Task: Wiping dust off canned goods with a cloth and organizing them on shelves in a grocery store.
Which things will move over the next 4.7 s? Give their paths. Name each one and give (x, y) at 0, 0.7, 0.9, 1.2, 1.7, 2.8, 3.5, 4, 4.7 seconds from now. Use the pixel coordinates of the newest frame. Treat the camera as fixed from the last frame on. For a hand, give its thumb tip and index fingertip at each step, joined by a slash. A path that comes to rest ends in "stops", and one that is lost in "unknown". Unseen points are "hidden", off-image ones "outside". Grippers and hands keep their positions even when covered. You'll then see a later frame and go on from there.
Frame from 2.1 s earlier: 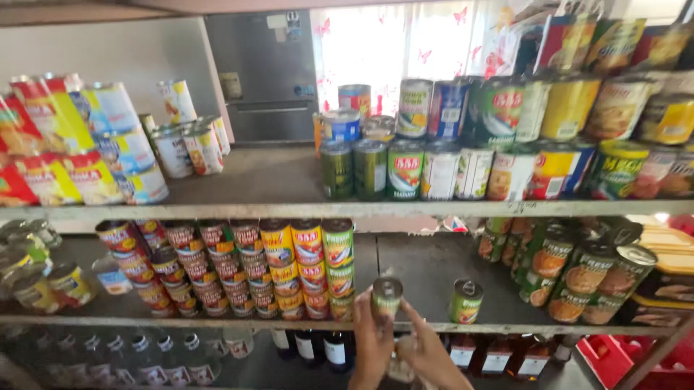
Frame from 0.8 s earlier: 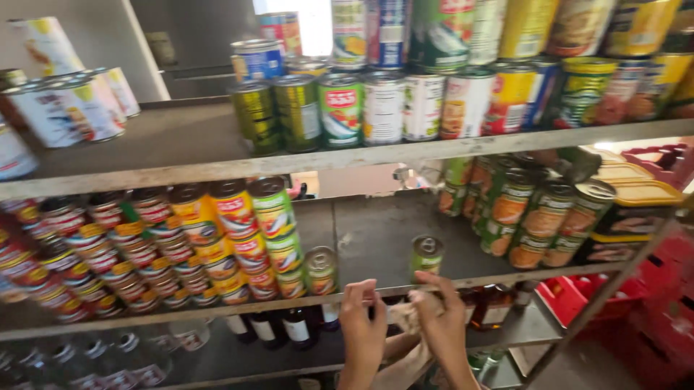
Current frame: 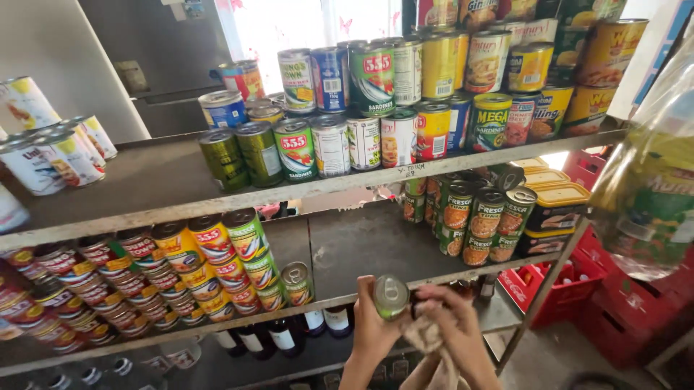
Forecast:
green Fresca sardines can: (390, 298) outside outside outside outside outside outside outside outside
beige cloth: (429, 344) outside outside outside outside outside outside outside outside
left hand: (409, 306)/(380, 282) outside/(360, 378) outside/(356, 389) outside outside outside (324, 383)/(346, 377) outside/(332, 389) outside/(313, 388)
right hand: (429, 306)/(421, 295) outside/(379, 373) outside outside outside outside outside outside outside

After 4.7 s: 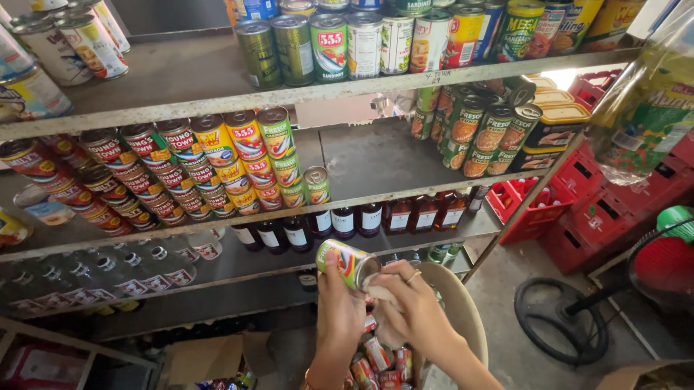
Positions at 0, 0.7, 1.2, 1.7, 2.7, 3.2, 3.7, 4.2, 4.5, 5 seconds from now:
green Fresca sardines can: (347, 265) (355, 264) (352, 267) hidden hidden (358, 268) (379, 283) (366, 265) (379, 280) (381, 281)
beige cloth: (383, 295) (389, 280) (415, 284) (342, 276) (363, 280) (372, 278) (394, 294) (385, 265) (398, 268) (398, 279)
left hand: (324, 256)/(343, 252) (334, 252)/(351, 249) (336, 259)/(345, 251) (351, 261)/(350, 257) (351, 252)/(356, 244) (342, 246)/(353, 249) (363, 261)/(380, 260) (367, 259)/(380, 263) (365, 261)/(379, 261) (374, 262)/(385, 264)
right hand: (384, 301)/(374, 283) (402, 292)/(387, 268) (419, 252)/(428, 241) (364, 283)/(358, 245) (374, 269)/(375, 233) (381, 263)/(382, 233) (389, 234)/(375, 225) (389, 259)/(393, 234) (403, 244)/(385, 240) (405, 238)/(393, 233)

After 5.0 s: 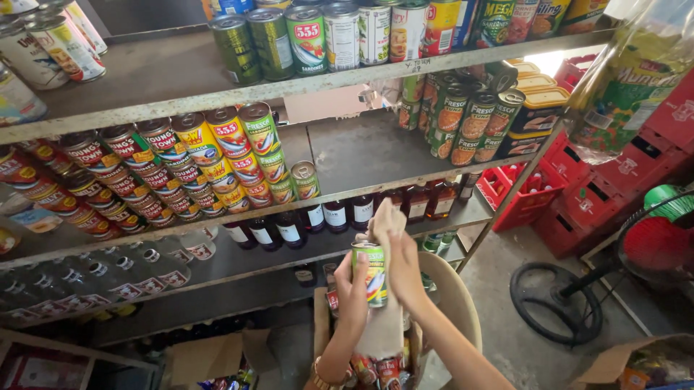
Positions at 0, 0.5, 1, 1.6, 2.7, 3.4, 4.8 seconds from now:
green Fresca sardines can: (370, 274) (365, 268) (381, 272) (368, 270) (345, 257) (342, 250) (305, 149)
beige cloth: (387, 271) (376, 262) (405, 281) (410, 276) (376, 272) (360, 284) (337, 215)
left hand: (361, 255)/(374, 257) (353, 246)/(368, 251) (383, 261)/(382, 249) (388, 279)/(365, 250) (321, 241)/(340, 241) (314, 238)/(343, 240) (313, 163)/(286, 148)
right hand: (392, 230)/(379, 226) (379, 247)/(378, 230) (410, 226)/(406, 213) (392, 260)/(393, 244) (375, 254)/(372, 238) (358, 282)/(345, 264) (314, 168)/(314, 147)

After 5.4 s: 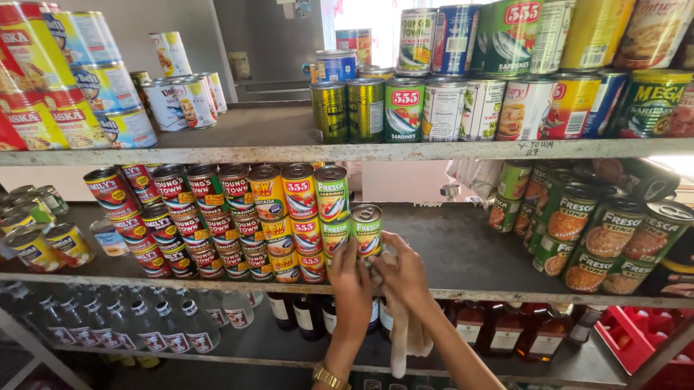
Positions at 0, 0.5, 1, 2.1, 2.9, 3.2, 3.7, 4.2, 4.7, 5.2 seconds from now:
green Fresca sardines can: (513, 181) (513, 181) (513, 181) (511, 175) (516, 199) (508, 205) (517, 206) (428, 346) outside outside
green Fresca tuna can: (503, 213) (503, 213) (503, 213) (504, 210) (505, 245) (498, 255) (494, 253) (493, 241) stops
beige cloth: (403, 323) (414, 317) hidden hidden hidden hidden hidden outside outside outside
left hand: (361, 260)/(355, 238) (420, 326)/(404, 302) unknown
right hand: (372, 257)/(380, 232) (432, 281)/(428, 290) (489, 307)/(483, 302) (507, 217)/(515, 195) (511, 216)/(532, 197) (495, 229)/(512, 208) (501, 229)/(519, 209) (428, 389)/(432, 364) outside outside

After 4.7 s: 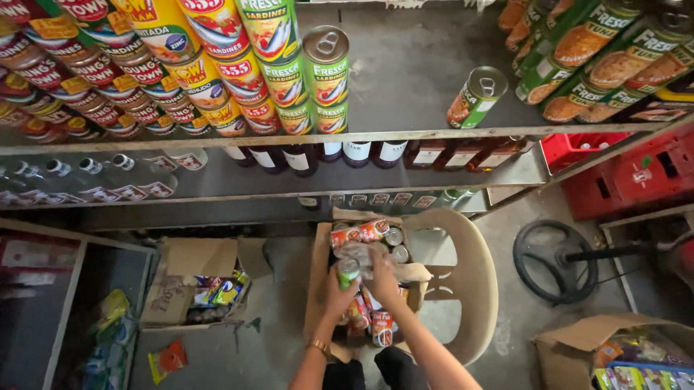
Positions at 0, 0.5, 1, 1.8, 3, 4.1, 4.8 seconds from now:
green Fresca sardines can: (347, 272) (358, 260) (365, 264) (399, 285) (406, 308) (368, 232) hidden
beige cloth: (363, 258) (386, 234) (393, 247) (441, 301) (436, 330) (415, 278) (391, 291)
left hand: (361, 275)/(347, 259) (371, 266)/(354, 244) (398, 257)/(389, 218) (409, 270)/(400, 223) (419, 301)/(406, 251) (349, 195)/(394, 196) (347, 206)/(391, 210)
right hand: (360, 278)/(373, 247) (392, 241)/(396, 235) (401, 257)/(406, 216) (452, 290)/(432, 261) (428, 269)/(417, 243) (404, 300)/(403, 283) (397, 327)/(374, 308)

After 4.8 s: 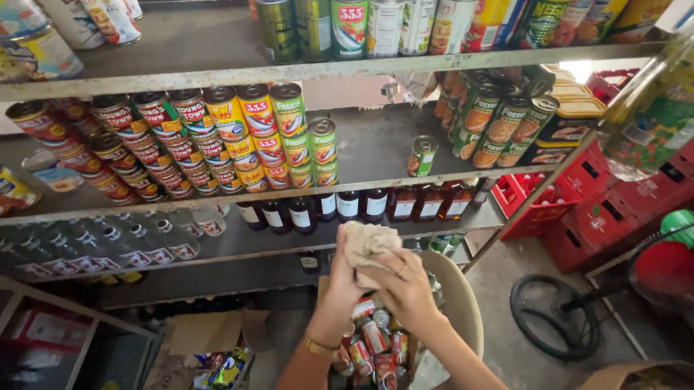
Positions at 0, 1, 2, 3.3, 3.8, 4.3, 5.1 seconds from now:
green Fresca sardines can: hidden (354, 246) hidden (359, 257) (357, 257) (364, 271) (365, 257)
beige cloth: (371, 249) (378, 269) (359, 254) (376, 280) (374, 284) (389, 295) (364, 298)
left hand: (343, 228)/(374, 229) (336, 233)/(360, 234) (345, 251)/(358, 242) (341, 244)/(366, 237) (341, 251)/(366, 247) (339, 255)/(358, 254) (350, 257)/(356, 253)
right hand: (381, 287)/(363, 265) (395, 288)/(375, 260) (356, 252)/(354, 221) (380, 243)/(372, 218) (379, 251)/(366, 228) (380, 264)/(374, 247) (354, 273)/(364, 240)

